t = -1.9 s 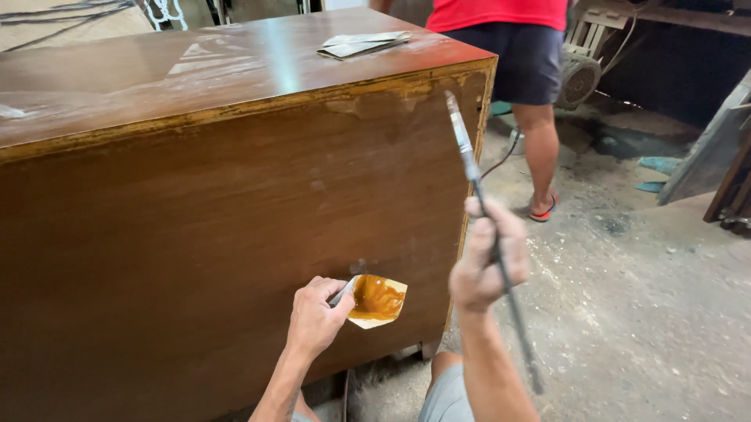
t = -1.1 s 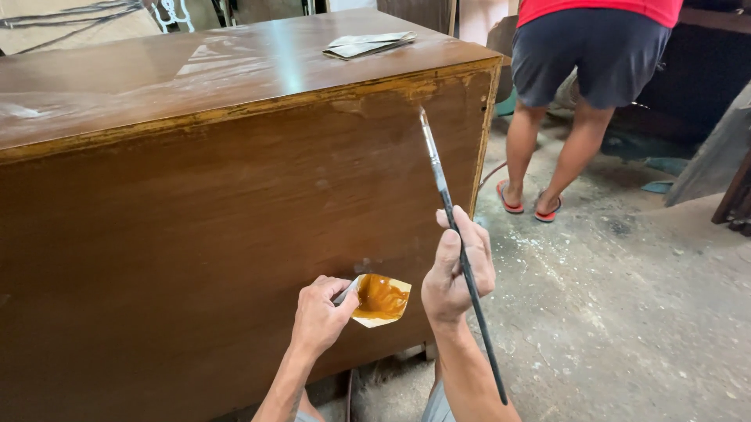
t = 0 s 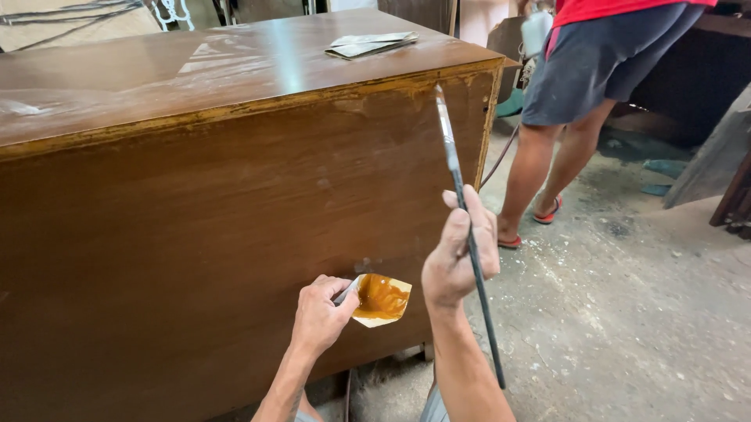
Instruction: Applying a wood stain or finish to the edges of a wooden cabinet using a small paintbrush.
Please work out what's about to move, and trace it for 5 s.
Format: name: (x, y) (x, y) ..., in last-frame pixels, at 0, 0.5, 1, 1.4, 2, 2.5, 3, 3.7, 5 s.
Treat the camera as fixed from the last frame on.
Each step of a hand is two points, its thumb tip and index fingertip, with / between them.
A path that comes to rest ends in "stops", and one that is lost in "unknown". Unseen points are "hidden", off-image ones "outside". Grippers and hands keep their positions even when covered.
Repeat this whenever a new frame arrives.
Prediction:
long black paintbrush: (466, 218) (455, 217) (393, 235) (392, 231) (376, 248) (422, 234) (465, 213) (519, 297) (541, 171)
folded paper cup of amber stain: (379, 300) (379, 299) (367, 299) (368, 299) (364, 296) (378, 299) (381, 300) (413, 308) (402, 300)
left hand: (350, 295)/(339, 312) (351, 296)/(337, 311) (358, 292)/(359, 296) (359, 293)/(360, 297) (360, 292)/(360, 298) (358, 292)/(360, 300) (353, 294)/(356, 305) (385, 304)/(380, 316) (374, 297)/(356, 310)
right hand: (463, 211)/(466, 191) (454, 213)/(459, 189) (388, 229)/(391, 204) (389, 231)/(391, 203) (370, 247)/(373, 220) (425, 228)/(418, 205) (468, 208)/(459, 196) (468, 299)/(470, 298) (521, 157)/(525, 155)

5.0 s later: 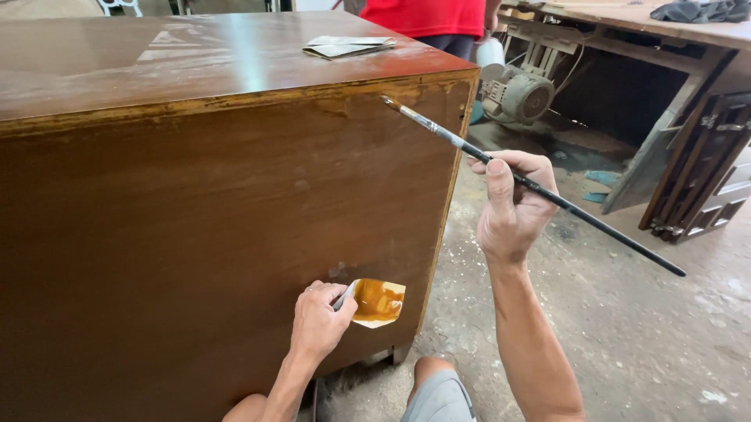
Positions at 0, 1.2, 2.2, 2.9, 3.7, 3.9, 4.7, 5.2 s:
long black paintbrush: (514, 175) (529, 180) (548, 174) (570, 182) (468, 328) (460, 331) (476, 338) (470, 352)
folded paper cup of amber stain: (375, 302) (374, 304) (371, 305) (369, 306) (373, 321) (376, 323) (382, 328) (377, 335)
left hand: (346, 300)/(329, 314) (344, 303)/(326, 317) (343, 304)/(329, 319) (342, 302)/(330, 319) (351, 315)/(354, 309) (355, 315)/(359, 311) (362, 318)/(364, 310) (355, 327)/(358, 322)
right hand: (496, 161)/(499, 160) (515, 164)/(519, 164) (532, 158)/(536, 158) (558, 162)/(559, 164) (438, 329)/(436, 325) (432, 327)/(430, 324) (484, 337)/(479, 337) (484, 352)/(479, 354)

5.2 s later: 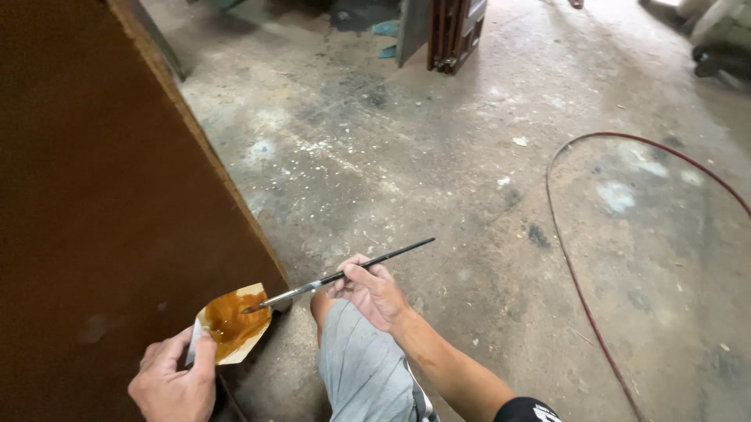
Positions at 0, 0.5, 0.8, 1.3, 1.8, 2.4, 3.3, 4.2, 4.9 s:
long black paintbrush: (334, 277) (340, 269) (363, 258) (355, 185) (295, 109) (281, 120) (294, 175) (322, 247) (328, 291)
folded paper cup of amber stain: (232, 324) (241, 322) (237, 322) (221, 319) (219, 318) (219, 320) (217, 321) (221, 326) (223, 331)
left hand: (199, 336)/(200, 326) (205, 337)/(207, 337) (205, 339)/(204, 340) (184, 341)/(184, 371) (181, 339)/(183, 369) (181, 337)/(187, 367) (180, 340)/(187, 367) (189, 342)/(191, 337) (193, 345)/(189, 342)
right hand: (347, 269)/(343, 273) (347, 260)/(339, 269) (367, 252)/(360, 259) (336, 178)/(338, 166) (261, 83)/(262, 71) (247, 98)/(244, 86) (265, 155)/(259, 149) (297, 233)/(296, 228) (308, 278)/(307, 277)

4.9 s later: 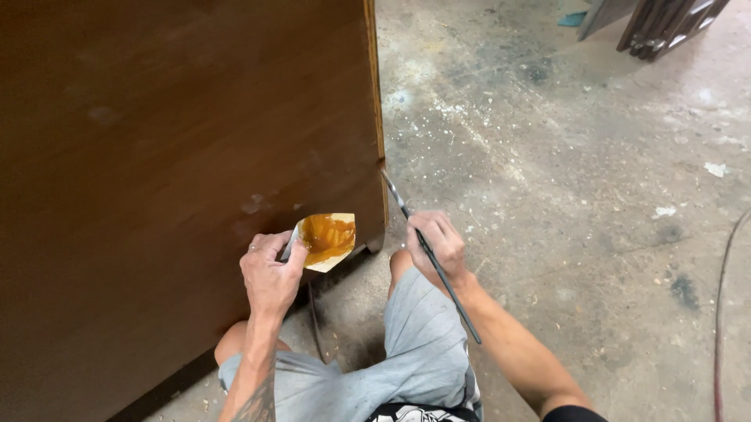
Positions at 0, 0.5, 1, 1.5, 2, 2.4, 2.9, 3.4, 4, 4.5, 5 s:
long black paintbrush: (422, 243) (482, 125) (465, 96) (471, 76) (446, 129) (430, 176) (450, 223) (489, 220) (482, 276) (422, 272) (425, 266)
folded paper cup of amber stain: (325, 240) (327, 236) (326, 234) (326, 234) (326, 235) (328, 237) (338, 238) (379, 228) (347, 244) (311, 260) (310, 268)
left hand: (302, 241)/(299, 238) (298, 241)/(295, 262) (297, 238)/(302, 258) (296, 239)/(301, 257) (296, 241)/(286, 264) (300, 240)/(301, 237) (311, 236)/(310, 240) (350, 227)/(349, 226) (318, 245)/(319, 242) (282, 261)/(278, 262) (282, 268)/(279, 267)
right hand: (409, 224)/(409, 223) (460, 103)/(463, 90) (440, 72)/(444, 57) (452, 44)/(449, 23) (426, 96)/(421, 84) (415, 152)/(412, 142) (454, 223)/(447, 214) (436, 216)/(438, 221) (475, 268)/(471, 268) (412, 264)/(408, 261) (416, 258)/(411, 253)

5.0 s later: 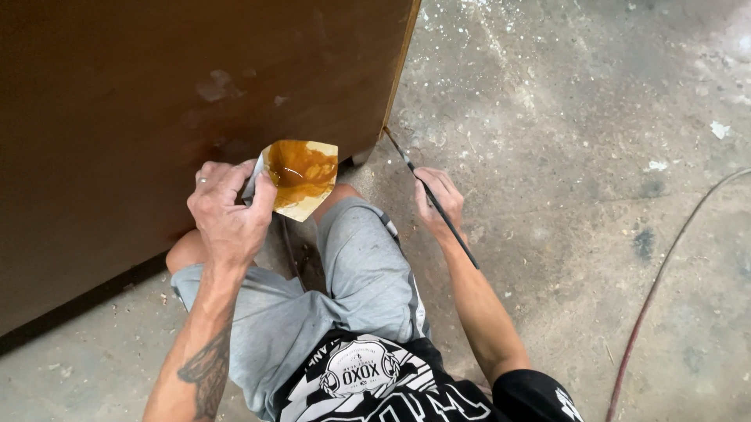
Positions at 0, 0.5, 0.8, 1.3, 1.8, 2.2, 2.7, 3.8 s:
long black paintbrush: (427, 190) (418, 190) (421, 186) (435, 181) (451, 168) (469, 155) (499, 133) (425, 184)
folded paper cup of amber stain: (299, 177) (295, 183) (297, 183) (299, 184) (301, 186) (305, 187) (313, 185) (320, 191)
left hand: (264, 173)/(260, 171) (258, 179)/(256, 179) (260, 180)/(259, 178) (262, 180)/(259, 177) (265, 183)/(262, 179) (268, 186)/(268, 182) (280, 185)/(277, 181) (286, 187)/(284, 186)
right hand: (419, 180)/(414, 172) (409, 179)/(404, 173) (411, 176)/(408, 168) (425, 167)/(420, 156) (439, 151)/(436, 139) (453, 135)/(450, 120) (478, 103)/(475, 85) (416, 175)/(416, 164)

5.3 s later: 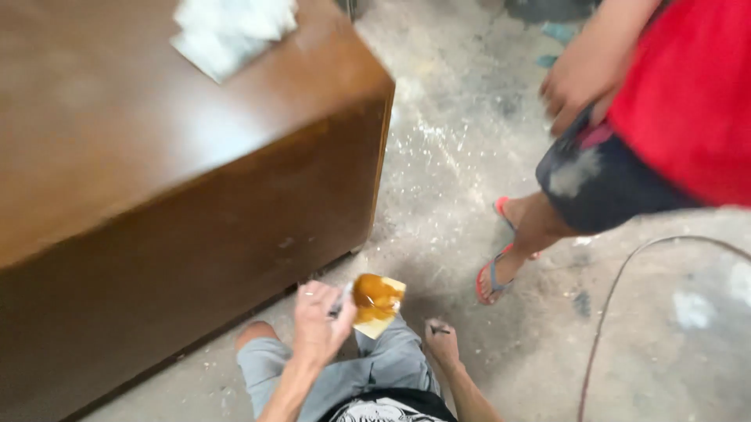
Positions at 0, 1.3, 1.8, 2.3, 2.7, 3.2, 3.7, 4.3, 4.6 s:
long black paintbrush: (438, 329) (492, 343) (572, 366) (644, 275) (651, 299) (740, 125) outside outside outside
folded paper cup of amber stain: (377, 302) (415, 296) (618, 179) (740, 70) outside outside outside outside outside
left hand: (348, 297)/(347, 301) (368, 261)/(377, 258) (572, 152)/(574, 151) (699, 42)/(698, 58) outside outside outside outside outside
right hand: (427, 322)/(429, 334) (481, 363)/(473, 342) (573, 378)/(565, 373) (648, 292)/(638, 300) (645, 279)/(635, 285) (738, 135)/(726, 145) outside outside outside

